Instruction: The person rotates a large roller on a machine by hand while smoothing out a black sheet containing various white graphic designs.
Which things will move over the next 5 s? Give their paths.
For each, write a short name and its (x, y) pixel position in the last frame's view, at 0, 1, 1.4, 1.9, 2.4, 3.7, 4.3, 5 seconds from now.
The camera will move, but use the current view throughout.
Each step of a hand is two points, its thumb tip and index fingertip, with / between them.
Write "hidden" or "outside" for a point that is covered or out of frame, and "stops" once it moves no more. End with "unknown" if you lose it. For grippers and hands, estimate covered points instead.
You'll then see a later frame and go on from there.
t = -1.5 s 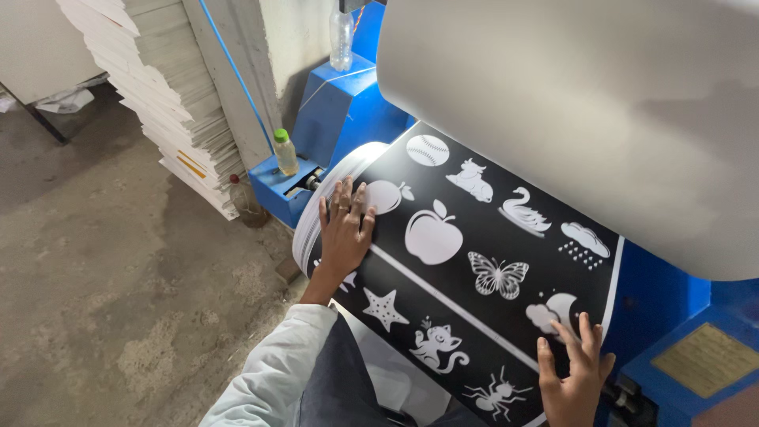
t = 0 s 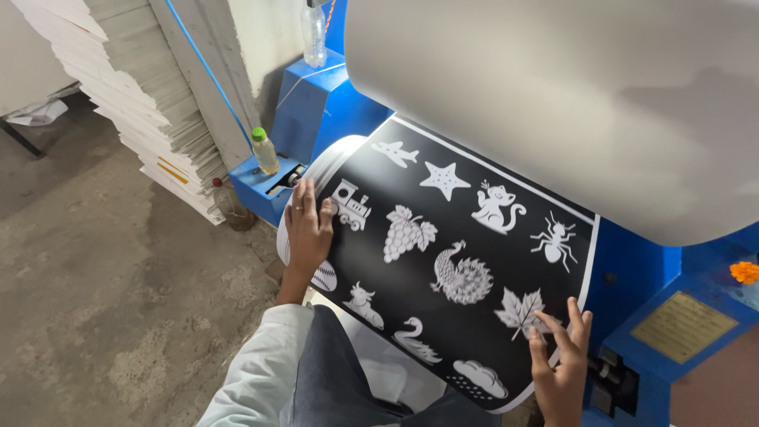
left hand: (326, 203)/(310, 179) (301, 226)/(283, 213) (362, 215)/(343, 186) (348, 212)/(325, 186) (387, 232)/(364, 203) (419, 263)/(420, 227) (464, 304)/(470, 265) (417, 298)/(415, 268)
right hand: (532, 332)/(534, 317) (529, 330)/(545, 308) (541, 336)/(558, 314) (542, 333)/(562, 312) (538, 333)/(552, 313) (537, 330)/(536, 309) (548, 330)/(548, 313) (616, 370)/(594, 362)

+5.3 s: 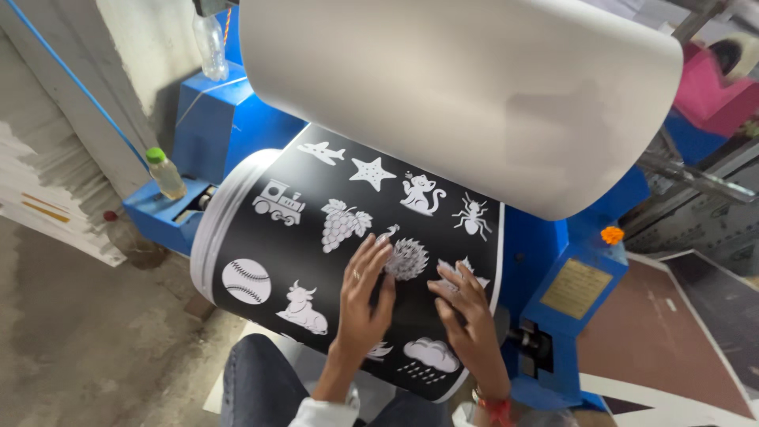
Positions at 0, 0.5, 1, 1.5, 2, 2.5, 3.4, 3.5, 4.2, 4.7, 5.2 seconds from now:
left hand: (387, 278)/(388, 249) (336, 209)/(346, 199) (385, 212)/(375, 184) (367, 187)/(367, 166) (359, 290)/(359, 264) (315, 310)/(321, 308) (355, 315)/(336, 286) (281, 307)/(246, 295) (273, 306)/(234, 296) (329, 308)/(307, 284) (382, 323)/(371, 286)
right hand: (445, 304)/(433, 290) (484, 202)/(482, 198) (428, 227)/(424, 201) (435, 238)/(428, 212) (478, 287)/(464, 274) (475, 332)/(457, 337) (450, 330)/(463, 308) (477, 336)/(486, 316) (458, 326)/(476, 303) (429, 333)/(434, 306) (401, 331)/(401, 306)

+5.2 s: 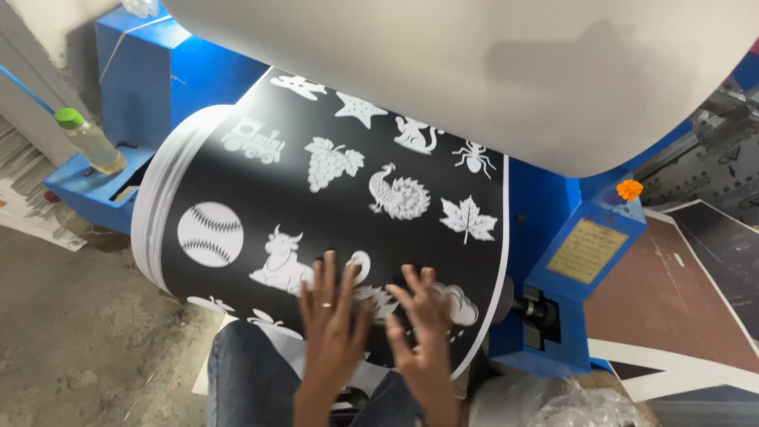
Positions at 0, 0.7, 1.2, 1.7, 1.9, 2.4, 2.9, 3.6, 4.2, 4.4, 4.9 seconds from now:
left hand: (370, 307)/(353, 265) (398, 326)/(388, 281) (288, 298)/(239, 285) (393, 316)/(362, 271) (279, 286)/(229, 271) (337, 300)/(299, 261) (327, 303)/(312, 266) (347, 302)/(337, 267) (283, 297)/(257, 267) (365, 311)/(344, 271) (252, 306)/(229, 287)
right hand: (392, 316)/(390, 286) (408, 324)/(410, 295) (419, 322)/(422, 295) (362, 338)/(361, 305) (429, 315)/(437, 287) (384, 330)/(389, 293) (391, 327)/(394, 294) (416, 330)/(407, 312) (465, 322)/(467, 293) (376, 339)/(375, 307) (521, 337)/(485, 348)

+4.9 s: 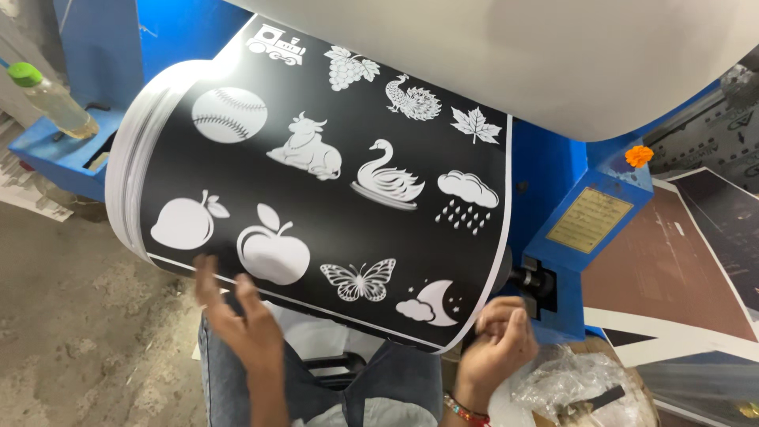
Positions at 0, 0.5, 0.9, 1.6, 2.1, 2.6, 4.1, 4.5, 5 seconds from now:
roll of black sheet with white pictures: (315, 192) (317, 191) (317, 191) (319, 196) (319, 195) (317, 197) (327, 154) (325, 157) (328, 162)
left hand: (242, 280)/(216, 260) (382, 317)/(410, 327) (444, 347)/(460, 335) (358, 279)/(375, 272) (346, 297)/(357, 283) (288, 276)/(270, 245) (388, 252)/(362, 218) (321, 251)/(295, 215) (405, 256)/(391, 226)
right hand: (524, 308)/(485, 320) (489, 360)/(426, 355) (530, 356)/(472, 343) (507, 316)/(475, 296) (406, 312)/(403, 289) (472, 295)/(471, 274) (374, 236)/(404, 197) (260, 283)/(274, 230) (299, 250)/(325, 206)

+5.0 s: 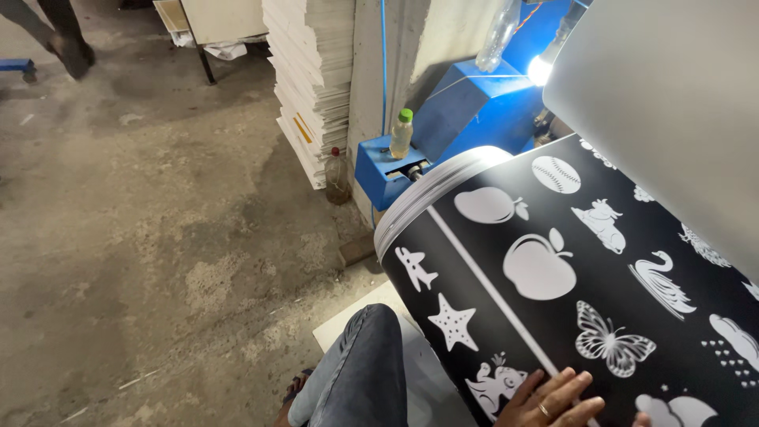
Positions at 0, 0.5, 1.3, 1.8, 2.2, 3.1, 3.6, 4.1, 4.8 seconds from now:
roll of black sheet with white pictures: (569, 297) (577, 298) (573, 291) (550, 310) (531, 308) (524, 298) (527, 299) stops
left hand: (584, 426)/(591, 389) (511, 361)/(511, 323) (521, 365)/(520, 330) (447, 316)/(440, 287) (529, 409)/(536, 360) (509, 388)/(524, 350) (518, 396)/(527, 353) (455, 324)/(445, 286) (473, 339)/(469, 300)
right hand: (501, 343)/(541, 326) (494, 349)/(525, 324) (489, 344)/(512, 318) outside outside/(533, 407) outside/(587, 412) outside/(587, 424) outside outside

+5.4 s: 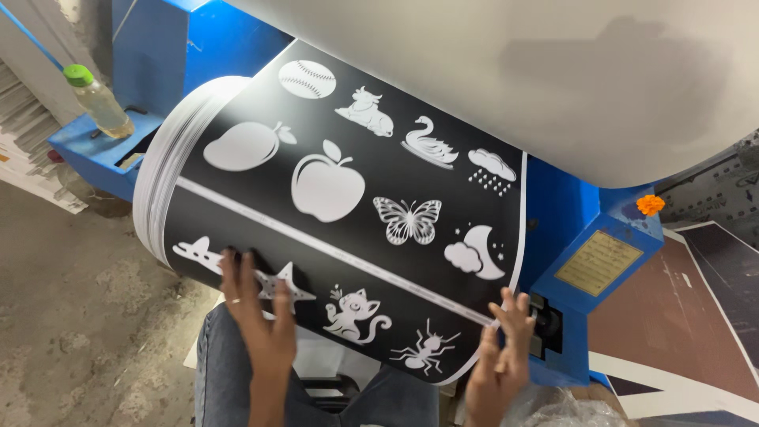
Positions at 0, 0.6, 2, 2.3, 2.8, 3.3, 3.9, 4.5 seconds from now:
left hand: (287, 284)/(254, 254) (291, 284)/(253, 257) (326, 287)/(296, 248) (359, 301)/(343, 259) (306, 281)/(262, 246) (316, 285)/(277, 249) (367, 306)/(346, 261) (387, 323)/(378, 274)
right hand: (487, 329)/(487, 305) (482, 327)/(484, 302) (458, 314)/(487, 285) (428, 315)/(453, 281) (465, 318)/(492, 287) (476, 322)/(498, 294) (413, 322)/(427, 285) (398, 326)/(411, 288)

